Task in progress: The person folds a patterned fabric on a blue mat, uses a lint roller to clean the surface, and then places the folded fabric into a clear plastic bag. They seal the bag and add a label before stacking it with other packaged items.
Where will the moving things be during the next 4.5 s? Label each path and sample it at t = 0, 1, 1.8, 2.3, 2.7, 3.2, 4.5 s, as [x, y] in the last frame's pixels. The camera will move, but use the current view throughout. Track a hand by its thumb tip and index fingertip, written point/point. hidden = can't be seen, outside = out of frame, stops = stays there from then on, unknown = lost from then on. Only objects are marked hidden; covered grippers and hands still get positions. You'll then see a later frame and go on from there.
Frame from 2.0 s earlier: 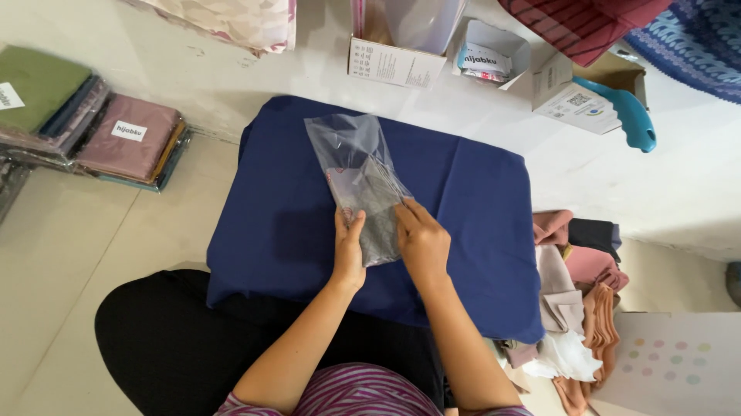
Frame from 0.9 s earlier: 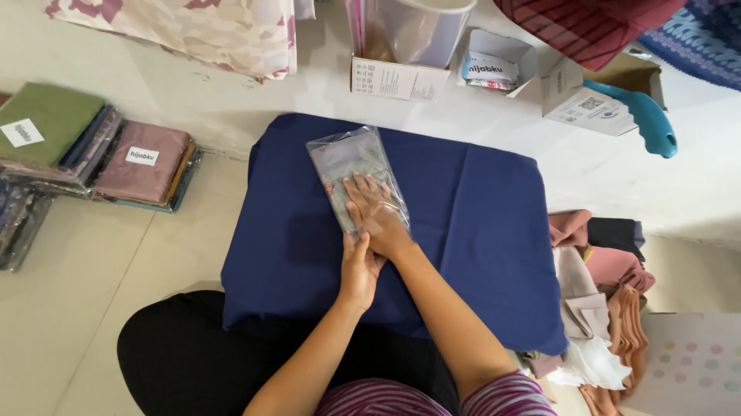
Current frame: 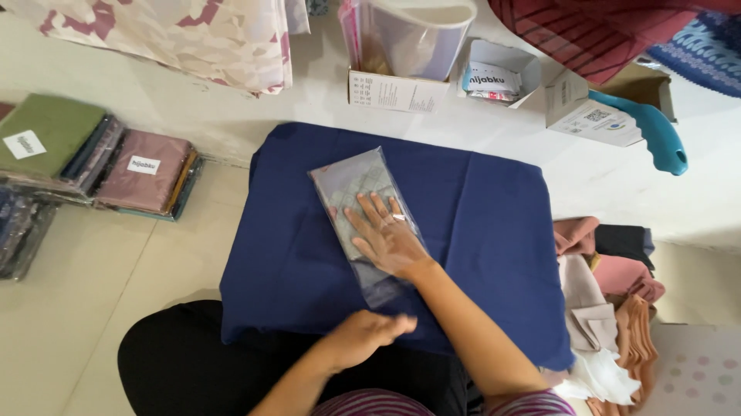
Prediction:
folded grey patterned fabric: [362, 206] [352, 208] [347, 215] [346, 215] [345, 214] [348, 212] [352, 228]
left hand: [402, 321]/[412, 328] [356, 198]/[349, 171] [339, 210]/[335, 182] [342, 210]/[336, 183] [340, 208]/[333, 183] [319, 191]/[322, 171] [357, 224]/[346, 198]
right hand: [354, 240]/[348, 208] [392, 246]/[382, 225] [344, 217]/[353, 184] [346, 219]/[357, 187] [347, 218]/[364, 186] [399, 190]/[404, 161] [364, 221]/[370, 189]

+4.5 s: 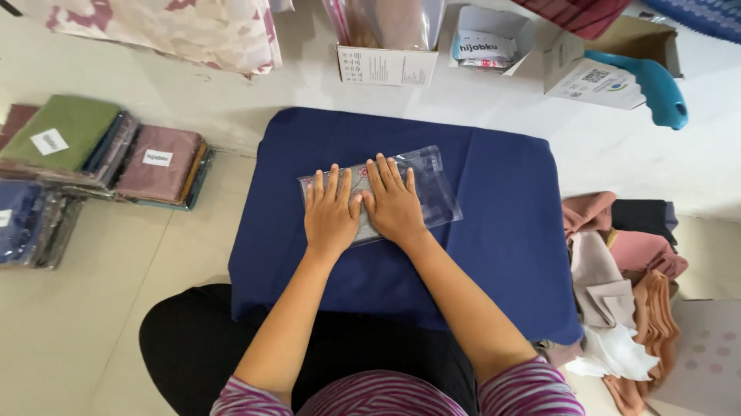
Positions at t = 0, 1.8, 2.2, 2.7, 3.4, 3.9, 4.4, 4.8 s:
clear plastic bag: [380, 196] [375, 200] [375, 200] [389, 203] [393, 202] [389, 206] stops
white hijabku label: hidden [374, 163] [390, 193] [468, 165] [462, 173] [452, 183] [459, 178] [425, 191]
left hand: [358, 198]/[346, 172] [339, 178]/[338, 186] [378, 194]/[368, 198] [418, 174]/[431, 172] [428, 171]/[431, 164] [429, 159]/[429, 162] [420, 171]/[432, 170] [439, 167]/[436, 172]
right hand: [365, 194]/[370, 162] [389, 171]/[380, 174] [398, 193]/[407, 162] [473, 170]/[474, 169] [470, 175]/[469, 176] [458, 182]/[457, 185] [465, 173]/[464, 176] [433, 188]/[434, 191]

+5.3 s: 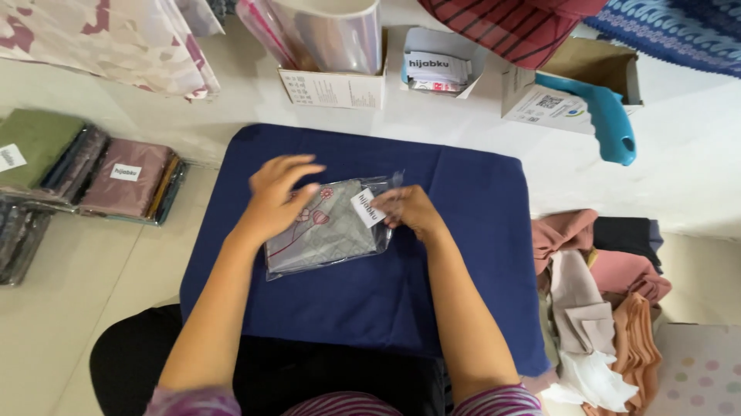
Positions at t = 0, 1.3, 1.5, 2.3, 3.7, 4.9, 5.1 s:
clear plastic bag: [332, 226] [315, 220] [317, 220] [321, 220] [322, 221] [312, 215] [312, 215]
white hijabku label: [367, 208] [358, 188] [361, 188] [365, 194] [337, 213] [325, 217] [327, 216]
left hand: [317, 189]/[325, 171] [283, 223]/[284, 208] [283, 224]/[285, 209] [283, 223]/[286, 210] [284, 223]/[287, 211] [284, 224]/[282, 205] [284, 223]/[282, 205]
right hand: [377, 206]/[377, 204] [364, 188]/[370, 180] [368, 186]/[374, 180] [369, 194]/[371, 180] [356, 210]/[355, 206] [340, 207]/[341, 207] [342, 212]/[344, 208]

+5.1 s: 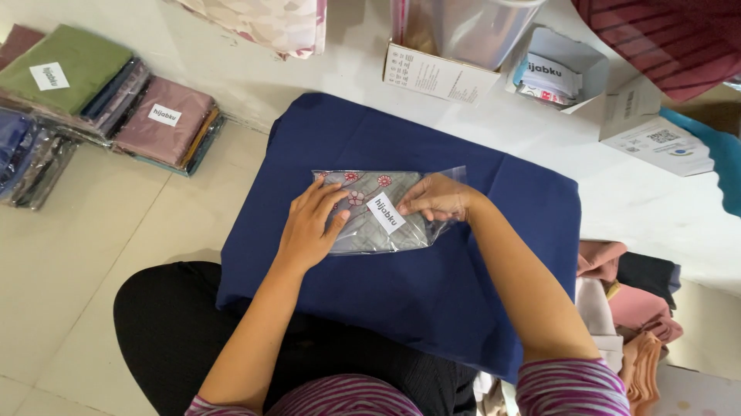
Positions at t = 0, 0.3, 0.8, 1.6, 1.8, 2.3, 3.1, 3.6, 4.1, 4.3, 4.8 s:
white hijabku label: [386, 213] [384, 213] [384, 213] [380, 205] [375, 206] [369, 205] [364, 206] [361, 206] [361, 206] [362, 206] [370, 211]
right hand: [404, 212]/[403, 208] [400, 207]/[403, 210] [403, 217]/[404, 213] [409, 212]/[404, 209] [406, 214]/[395, 211] [406, 212]/[390, 209] [399, 208]/[381, 206] [398, 208]/[379, 206] [398, 209]/[380, 207] [398, 210]/[380, 209] [477, 201]/[450, 208]

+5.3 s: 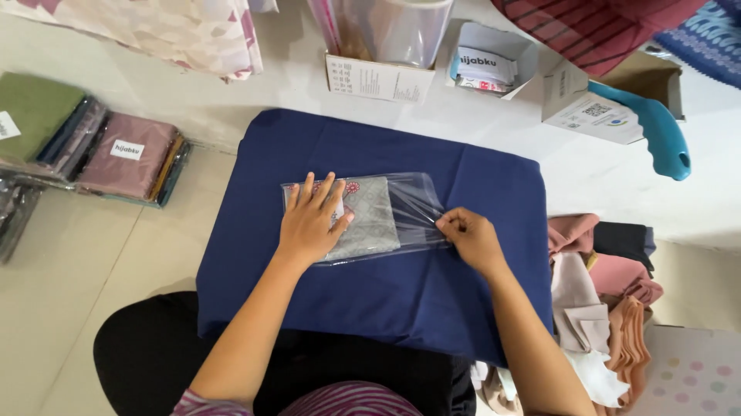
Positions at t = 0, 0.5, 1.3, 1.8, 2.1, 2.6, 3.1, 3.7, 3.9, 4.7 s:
clear plastic bag: [365, 217] [364, 217] [372, 220] [381, 206] [430, 148] [380, 231] [375, 238] stops
folded grey patterned fabric: [342, 218] [340, 219] [350, 223] [365, 215] [434, 155] [384, 207] [374, 211] stops
left hand: [351, 217]/[342, 184] [347, 222]/[344, 185] [360, 213]/[352, 179] [391, 176]/[388, 167] [391, 165]/[389, 135] [341, 253]/[346, 241] [371, 192]/[367, 161] [370, 193]/[360, 165] [369, 193]/[361, 164] [373, 210]/[367, 180]
right hand: [439, 225]/[441, 225] [351, 218]/[350, 183] [397, 210]/[398, 185] [415, 254]/[424, 235] [445, 176]/[460, 158] [427, 248]/[410, 241] [385, 194]/[395, 160] [372, 199]/[381, 170] [373, 198]/[381, 168] [377, 218]/[381, 185]

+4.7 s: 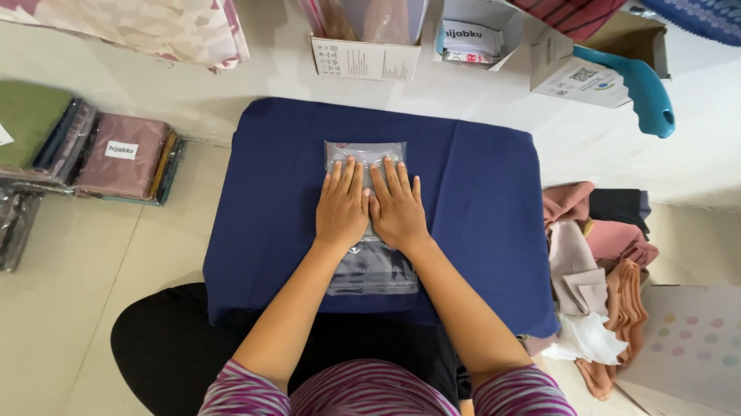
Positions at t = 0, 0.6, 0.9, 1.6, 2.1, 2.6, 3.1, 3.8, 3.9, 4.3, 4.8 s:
clear plastic bag: [368, 216] [371, 216] [369, 214] [367, 197] [368, 193] [367, 192] [367, 192] [367, 194] [366, 194] [367, 191] [363, 187]
left hand: [367, 191]/[359, 163] [346, 232]/[353, 221] [323, 254]/[334, 249] [324, 246]/[331, 241] [335, 240]/[335, 238] [334, 233]/[332, 237] [328, 212]/[325, 225] [329, 214]/[325, 220] [329, 214]/[324, 221] [346, 199]/[334, 188] [370, 184]/[356, 155]
right hand: [372, 198]/[373, 166] [409, 233]/[397, 213] [424, 246]/[406, 242] [413, 236]/[410, 235] [413, 233]/[411, 227] [412, 230]/[410, 228] [409, 209]/[409, 220] [410, 205]/[413, 209] [410, 203]/[413, 209] [408, 204]/[413, 208] [405, 185]/[409, 177]

